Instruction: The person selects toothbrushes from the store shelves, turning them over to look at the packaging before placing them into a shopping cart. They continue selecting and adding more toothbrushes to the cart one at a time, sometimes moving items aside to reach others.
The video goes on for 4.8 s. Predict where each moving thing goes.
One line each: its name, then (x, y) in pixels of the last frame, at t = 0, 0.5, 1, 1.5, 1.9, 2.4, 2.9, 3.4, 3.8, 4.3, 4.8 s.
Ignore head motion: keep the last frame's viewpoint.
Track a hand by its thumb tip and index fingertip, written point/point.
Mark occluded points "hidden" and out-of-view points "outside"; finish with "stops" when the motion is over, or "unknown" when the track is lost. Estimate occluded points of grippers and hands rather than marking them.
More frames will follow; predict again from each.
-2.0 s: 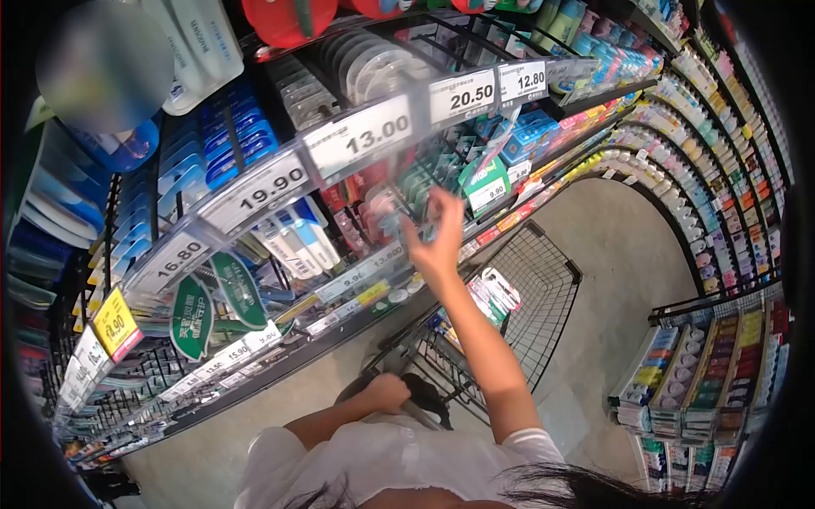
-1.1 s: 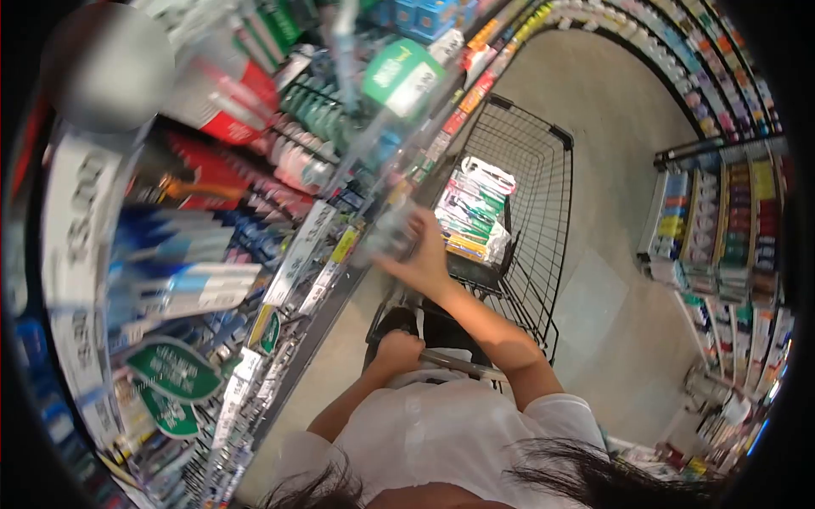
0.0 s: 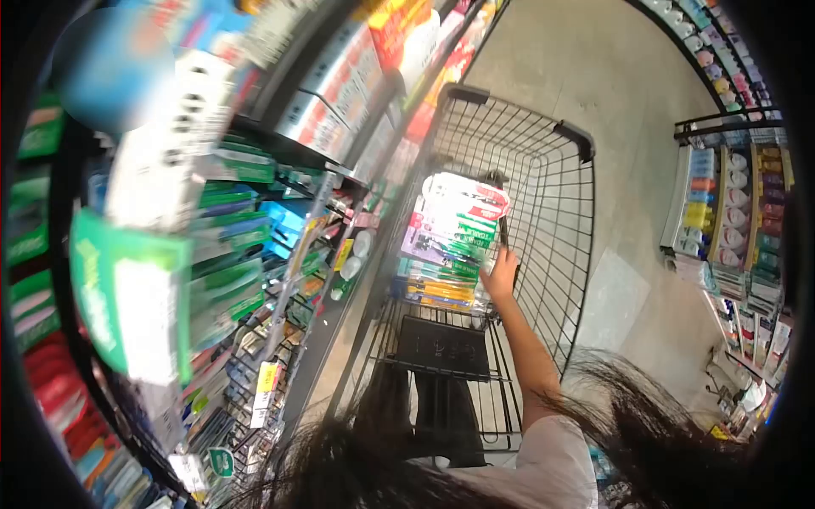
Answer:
black wire shopping cart: (490, 261) (461, 358) (443, 454) (443, 454) (443, 454) (443, 454) (453, 447) (464, 378) (460, 379) (465, 359) (473, 337)
left hand: (370, 476)/(363, 473) (356, 487)/(358, 478) unknown
right hand: (483, 269)/(499, 243) (401, 447)/(407, 445) unknown

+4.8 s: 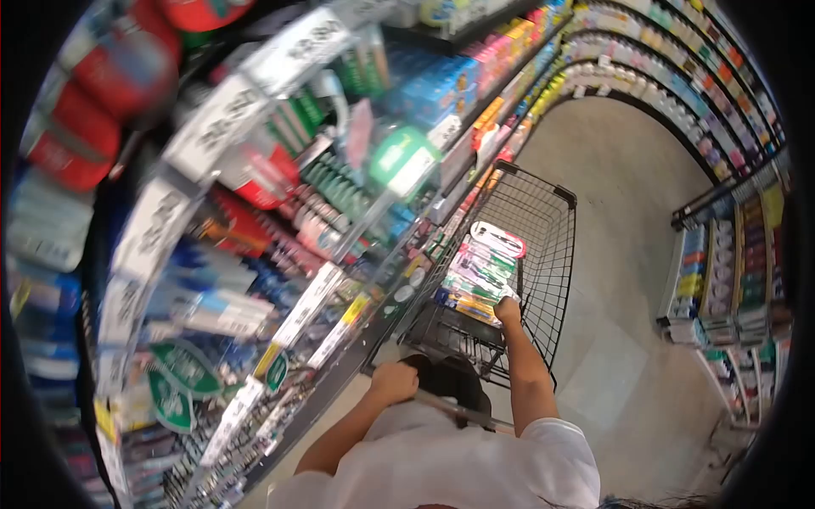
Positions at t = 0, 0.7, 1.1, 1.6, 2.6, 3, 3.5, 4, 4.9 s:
black wire shopping cart: (499, 280) (515, 244) (513, 241) (509, 240) (505, 248) (503, 243) (502, 239) (509, 249) (513, 237)
slim teal and green toothbrush pack: hidden (474, 278) (471, 275) (471, 276) (370, 120) (368, 99) (346, 108) (339, 57) (339, 57)
left hand: (414, 380)/(406, 381) (425, 369)/(418, 368) (423, 370)/(416, 368) (421, 375)/(416, 373) (440, 339)/(432, 342) (436, 335)/(428, 335) (437, 336)/(430, 338) (437, 353)/(432, 355) (428, 365)/(426, 363)
right hand: (496, 304)/(499, 303) (493, 280)/(499, 265) (475, 288)/(480, 278) (479, 286)/(481, 278) (362, 141)/(376, 108) (344, 113)/(365, 78) (334, 120)/(346, 83) (498, 282)/(502, 279) (494, 276)/(495, 273)

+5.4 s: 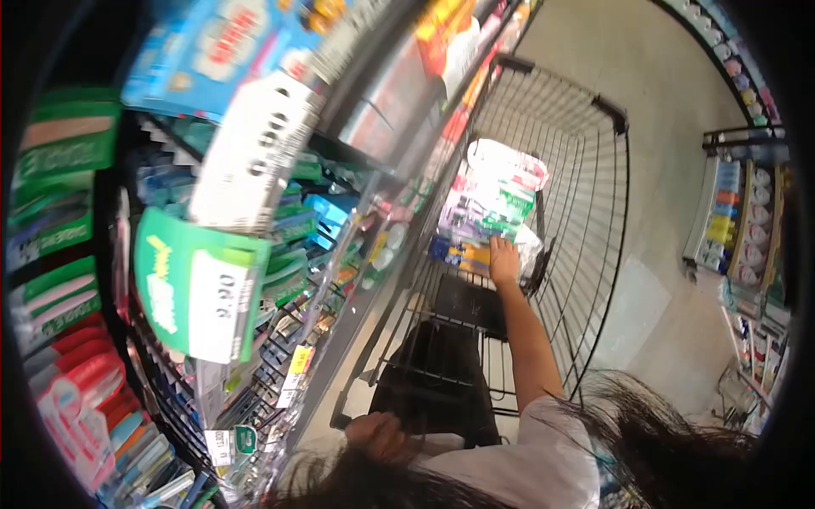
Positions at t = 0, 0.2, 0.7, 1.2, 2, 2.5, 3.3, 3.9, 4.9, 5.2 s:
black wire shopping cart: (516, 235) (517, 240) (508, 298) (506, 306) (491, 305) (493, 294) (512, 238) (513, 227) (518, 264) (509, 322)
slim teal and green toothbrush pack: (478, 230) (488, 229) hidden hidden (28, 222) hidden hidden hidden hidden hidden
purple and green toothbrush pack: (481, 214) (481, 214) (481, 214) (481, 214) (481, 214) (481, 214) (481, 214) (478, 218) (499, 231) (436, 341)
left hand: (399, 438)/(392, 439) (399, 430)/(391, 429) (411, 423)/(404, 416) (416, 417)/(409, 411) (409, 419)/(402, 414) (403, 425)/(396, 422) (401, 433)/(394, 432) (399, 426)/(393, 425) (408, 434)/(399, 432) (411, 440)/(402, 433)
right hand: (496, 253)/(494, 239) (510, 259)/(509, 248) unknown

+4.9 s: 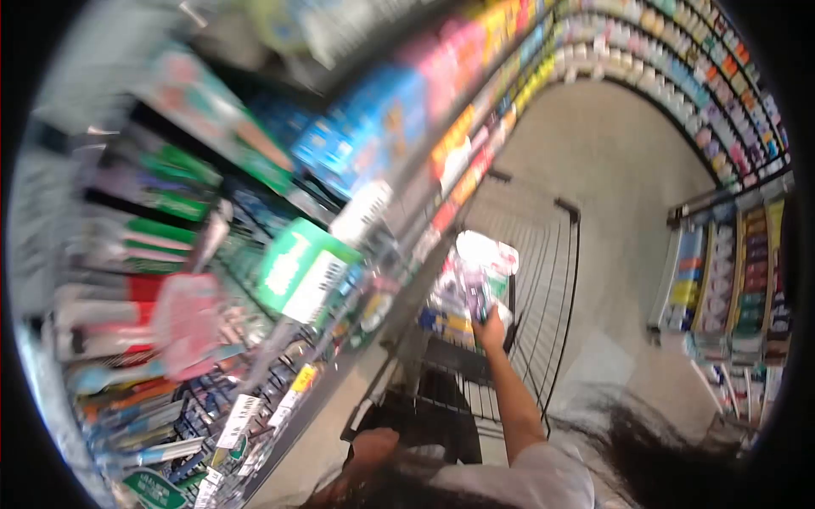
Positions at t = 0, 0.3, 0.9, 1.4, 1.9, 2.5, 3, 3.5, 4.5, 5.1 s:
black wire shopping cart: (490, 312) (485, 339) (476, 358) (481, 351) (482, 350) (478, 347) (476, 339) (478, 332) stops
purple and green toothbrush pack: (476, 293) (455, 305) (196, 329) (174, 318) (167, 246) (181, 177) (186, 167) (156, 187) (167, 224) (166, 171)
right hand: (473, 323)/(492, 307) (446, 326)/(477, 280) (172, 337)/(131, 248) (147, 321)/(91, 237) (150, 286)/(135, 202) (166, 191)/(153, 142) (171, 187)/(174, 147) (132, 234)/(138, 180) (139, 271)/(119, 200) (137, 222)/(144, 154)

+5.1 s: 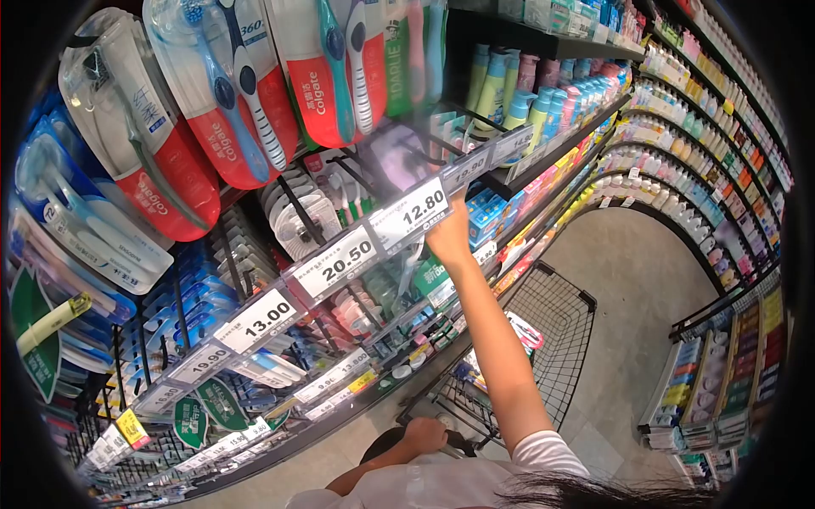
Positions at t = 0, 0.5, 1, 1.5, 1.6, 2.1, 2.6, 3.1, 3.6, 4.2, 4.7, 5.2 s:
black wire shopping cart: (518, 354) (514, 358) (521, 356) (523, 353) (523, 354) (520, 352) (521, 377) (514, 381) (510, 380) (507, 376) (513, 365) (523, 363)
purple and green toothbrush pack: (414, 185) (379, 172) (379, 172) (379, 172) (379, 172) (379, 172) hidden hidden hidden hidden hidden hidden
purple and green toothbrush pack: hidden hidden (495, 358) (494, 359) (492, 359) (496, 358) (531, 317) (464, 239) (451, 222) (409, 186) (390, 183) (390, 183)
left hand: (444, 435)/(435, 434) (444, 434)/(435, 435) (438, 435)/(433, 434) (433, 439)/(431, 436) (433, 439)/(429, 437) (438, 440)/(432, 438) (441, 443)/(432, 441) (438, 438)/(430, 437) (438, 438)/(431, 437) (438, 438)/(430, 437) (438, 440)/(429, 440) (431, 449)/(427, 448)
right hand: (423, 199)/(436, 174) (500, 276)/(503, 270) (502, 379)/(514, 367) (504, 376)/(507, 368) (503, 379)/(508, 370) (506, 377)/(509, 365) (524, 347)/(542, 327) (464, 260)/(486, 230) (451, 249)/(471, 218) (414, 220)/(424, 202) (509, 320)/(517, 314) (515, 382)/(525, 374)

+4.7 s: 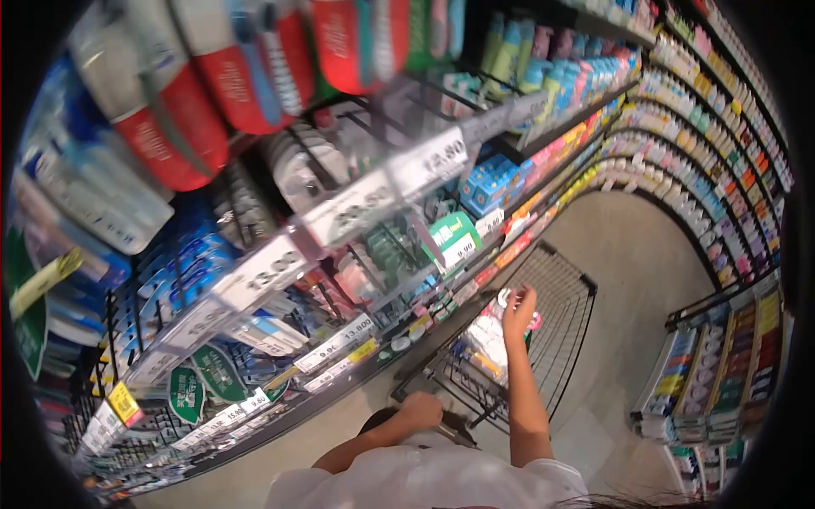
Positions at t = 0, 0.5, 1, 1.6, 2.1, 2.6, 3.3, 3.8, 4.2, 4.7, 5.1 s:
black wire shopping cart: (516, 337) (524, 337) (518, 341) (524, 333) (517, 347) (504, 351) (504, 348) (508, 346) (508, 344) (516, 350) (515, 350)
white and green twin toothbrush pack: (503, 325) (503, 325) (498, 331) (499, 336) (493, 289) (408, 265) (423, 235) (419, 242) (397, 252) (437, 290) (440, 281)
left hand: (439, 413)/(430, 413) (432, 423)/(427, 421) (423, 428)/(422, 423) (433, 427)/(425, 425) (437, 421)/(430, 420) (437, 420)/(430, 419) (439, 417)/(431, 416) stops
right hand: (513, 291)/(521, 285) (514, 357)/(524, 350) (508, 340)/(521, 328) (507, 356)/(522, 339) (483, 330)/(516, 305) (388, 321)/(429, 291) (394, 272)/(434, 245) (389, 278)/(434, 239) (376, 292)/(416, 246) (488, 323)/(420, 325) (492, 318)/(423, 317)

